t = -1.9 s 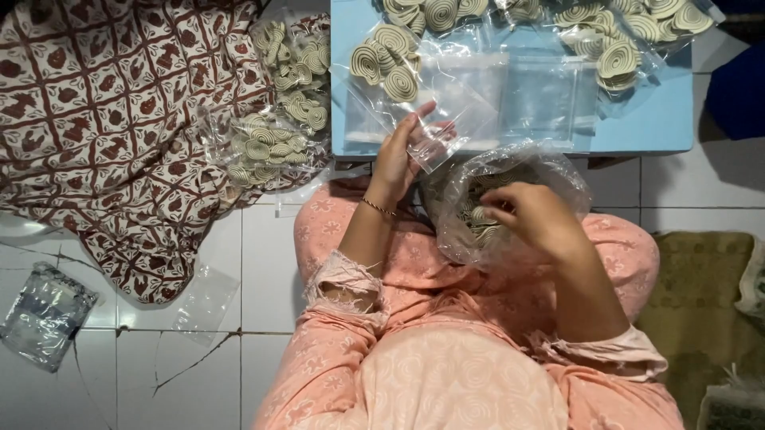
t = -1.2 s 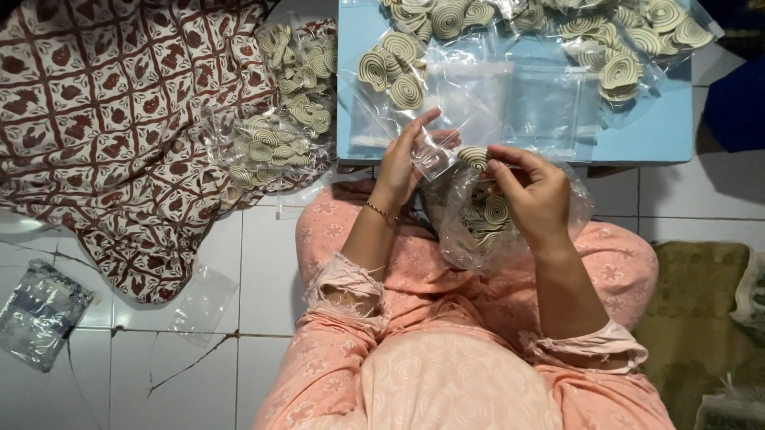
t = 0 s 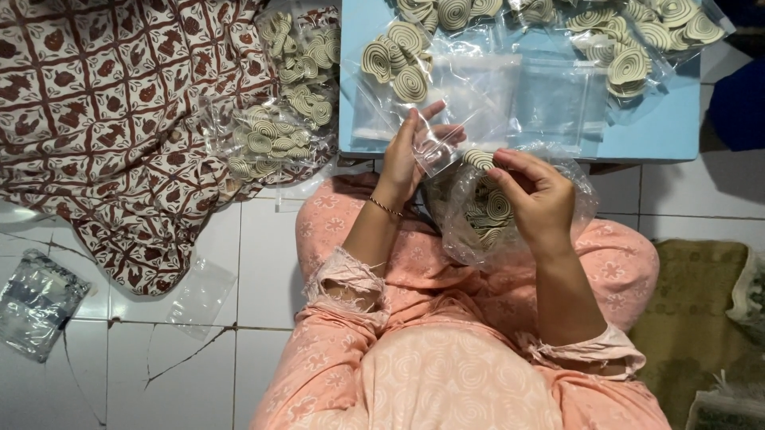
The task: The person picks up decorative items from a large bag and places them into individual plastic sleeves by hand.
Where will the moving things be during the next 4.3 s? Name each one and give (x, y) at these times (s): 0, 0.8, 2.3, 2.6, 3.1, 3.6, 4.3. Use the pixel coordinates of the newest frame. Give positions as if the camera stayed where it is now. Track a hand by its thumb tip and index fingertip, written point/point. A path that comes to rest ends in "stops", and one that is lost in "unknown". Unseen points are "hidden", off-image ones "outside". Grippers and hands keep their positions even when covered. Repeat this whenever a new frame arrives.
clear plastic sleeve of spiral crackers: (416, 96) (415, 95) (400, 96) (407, 95) (436, 103) (459, 126) (470, 133)
spiral cracker: (479, 159) (447, 147) (417, 114) (411, 107) (440, 100) (464, 144) (467, 163)
left hand: (408, 112)/(440, 105) (414, 115)/(440, 104) (429, 117)/(451, 108) (435, 120)/(458, 111) (429, 124)/(451, 113) (428, 129)/(433, 128) (446, 141)/(445, 140)
right hand: (491, 171)/(500, 155) (461, 156)/(496, 108) (456, 149)/(459, 103) (476, 131)/(499, 90) (495, 121)/(529, 66) (523, 133)/(536, 86) (484, 151)/(490, 117)

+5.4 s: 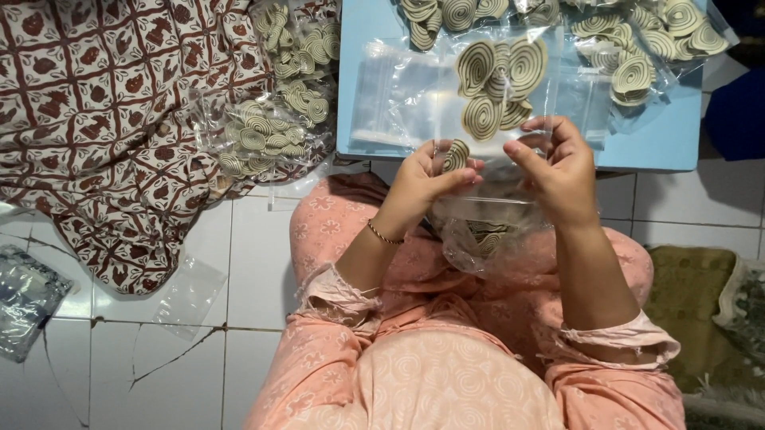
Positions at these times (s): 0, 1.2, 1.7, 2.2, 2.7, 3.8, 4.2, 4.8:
clear plastic sleeve of spiral crackers: (495, 125) (485, 134) (480, 137) (459, 120) (456, 109) (471, 76) (478, 79) (478, 79)
spiral cracker: (455, 155) (471, 148) (470, 166) (470, 147) (468, 133) (481, 94) (492, 98) (494, 91)
left hand: (477, 176)/(465, 149) (489, 193)/(485, 164) (446, 142)/(440, 143) (443, 138)/(438, 137) (439, 121)/(437, 117) (458, 95)/(448, 91) (467, 104)/(459, 78) (469, 117)/(465, 72)
right hand: (509, 145)/(528, 128) (497, 194)/(506, 191) (538, 186)/(537, 192) (518, 191)/(531, 168) (529, 169)/(532, 152) (511, 122)/(516, 93) (493, 120)/(506, 113) (513, 105)/(521, 69)

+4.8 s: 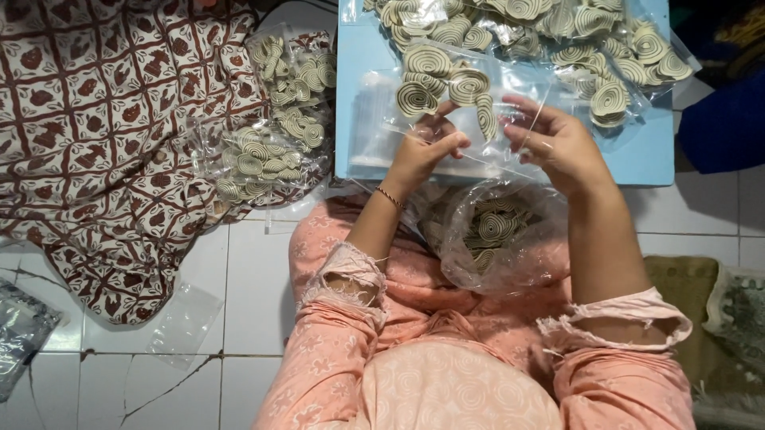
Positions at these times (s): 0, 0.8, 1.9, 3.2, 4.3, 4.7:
clear plastic sleeve of spiral crackers: (471, 107) (461, 108) (457, 109) (460, 112) stops
spiral cracker: (486, 118) (481, 118) (470, 128) (462, 122) (451, 139) (450, 138)
left hand: (463, 142)/(458, 101) (467, 156)/(464, 105) (460, 141)/(471, 98) (447, 133)/(453, 97) (428, 118)/(444, 113) (441, 113)/(460, 107)
right hand: (504, 131)/(510, 98) (495, 121)/(501, 116) (488, 140)/(491, 134) (480, 154)/(476, 132) (467, 159)/(463, 139) (465, 148)/(466, 140)

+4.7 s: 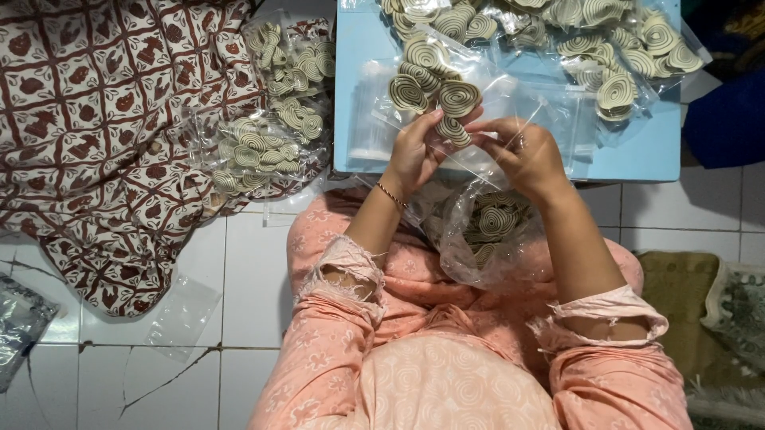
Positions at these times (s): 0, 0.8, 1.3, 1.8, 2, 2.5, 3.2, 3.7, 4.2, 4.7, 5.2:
spiral cracker: (453, 131) (446, 126) (439, 120) (437, 123) (437, 123) (437, 122) (441, 122) (438, 124) (436, 123) (426, 118) (424, 117)
spiral cracker: hidden hidden hidden hidden hidden hidden (544, 164) (500, 155) (479, 144) (470, 137) (470, 135)
left hand: (444, 106)/(463, 99) (453, 117)/(465, 105) (445, 115)/(457, 98) (444, 112)/(457, 96) (444, 113)/(460, 100) (443, 111)/(459, 100) (444, 108)/(460, 98) (444, 111)/(459, 103) (445, 112)/(460, 101) (456, 126)/(458, 102) (453, 122)/(453, 102)
right hand: (468, 142)/(469, 133) (490, 143)/(475, 128) (511, 221)/(505, 217) (492, 233)/(495, 218) (491, 237)/(493, 235) (491, 230)/(483, 220) (566, 173)/(572, 152) (517, 164)/(526, 153) (494, 157)/(501, 144) (500, 157)/(490, 135) (512, 215)/(499, 224)

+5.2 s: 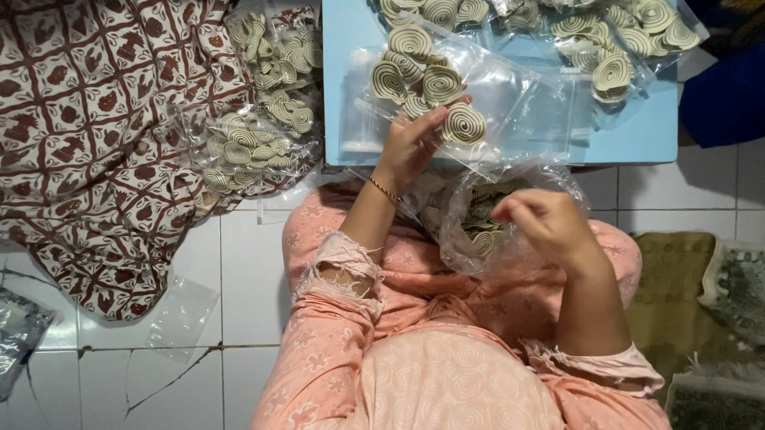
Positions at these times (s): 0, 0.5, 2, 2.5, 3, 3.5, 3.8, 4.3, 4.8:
clear plastic sleeve of spiral crackers: (445, 96) (445, 96) (451, 96) (452, 99) (454, 98) (453, 103) (464, 103) stops
spiral cracker: (464, 124) (463, 127) (463, 127) (462, 129) (462, 128) (463, 132) (476, 133) stops
spiral cracker: hidden hidden (522, 197) (547, 160) (537, 146) (509, 122) (509, 108) (501, 112) (507, 101)
left hand: (446, 112)/(445, 90) (444, 115)/(448, 99) (444, 115)/(450, 93) (445, 119)/(449, 94) (446, 114)/(455, 89) (436, 131)/(437, 117) (456, 128)/(453, 108) stops
right hand: (509, 205)/(497, 214) (477, 214)/(483, 207) (516, 208)/(518, 186) (545, 176)/(565, 156) (536, 161)/(551, 142) (519, 142)/(533, 129) (520, 119)/(536, 130) (514, 123)/(535, 115) (504, 119)/(532, 124)

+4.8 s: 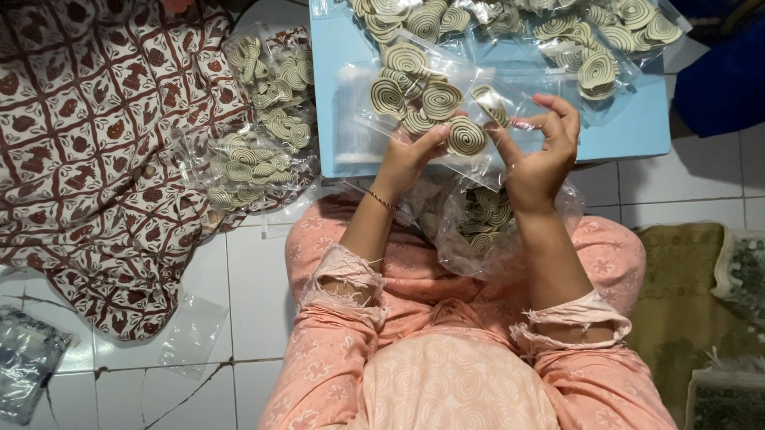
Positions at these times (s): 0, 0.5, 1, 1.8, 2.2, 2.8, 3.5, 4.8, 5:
clear plastic sleeve of spiral crackers: (449, 110) (449, 110) (450, 110) (430, 100) (430, 99) (431, 98) (430, 100) (444, 101) (447, 101)
spiral cracker: (417, 121) (417, 121) (419, 121) (405, 115) (403, 115) (403, 115) (403, 116) (414, 123) (413, 123)
spiral cracker: (466, 137) (464, 143) (466, 143) (452, 126) (449, 119) (449, 122) (447, 124) (460, 126) (453, 127)
spiral cracker: (490, 105) (478, 101) (474, 95) (445, 72) (441, 72) (442, 76) (441, 78) (457, 89) (451, 88)
spiral cracker: hidden hidden hidden hidden hidden hidden (482, 222) (505, 120) (491, 120)
left hand: (445, 134)/(440, 114) (447, 133)/(445, 112) (449, 132)/(452, 121) (430, 121)/(434, 113) (428, 115)/(436, 112) (424, 128)/(426, 119) (423, 130)/(426, 114) (439, 149)/(432, 123) (439, 149)/(432, 122)
right hand: (489, 122)/(517, 125) (489, 121)/(504, 129) (489, 121)/(495, 119) (522, 146)/(528, 146) (483, 219)/(482, 210) (477, 218)/(483, 211) (486, 217)/(480, 205) (517, 126)/(532, 130) (502, 131)/(519, 116)

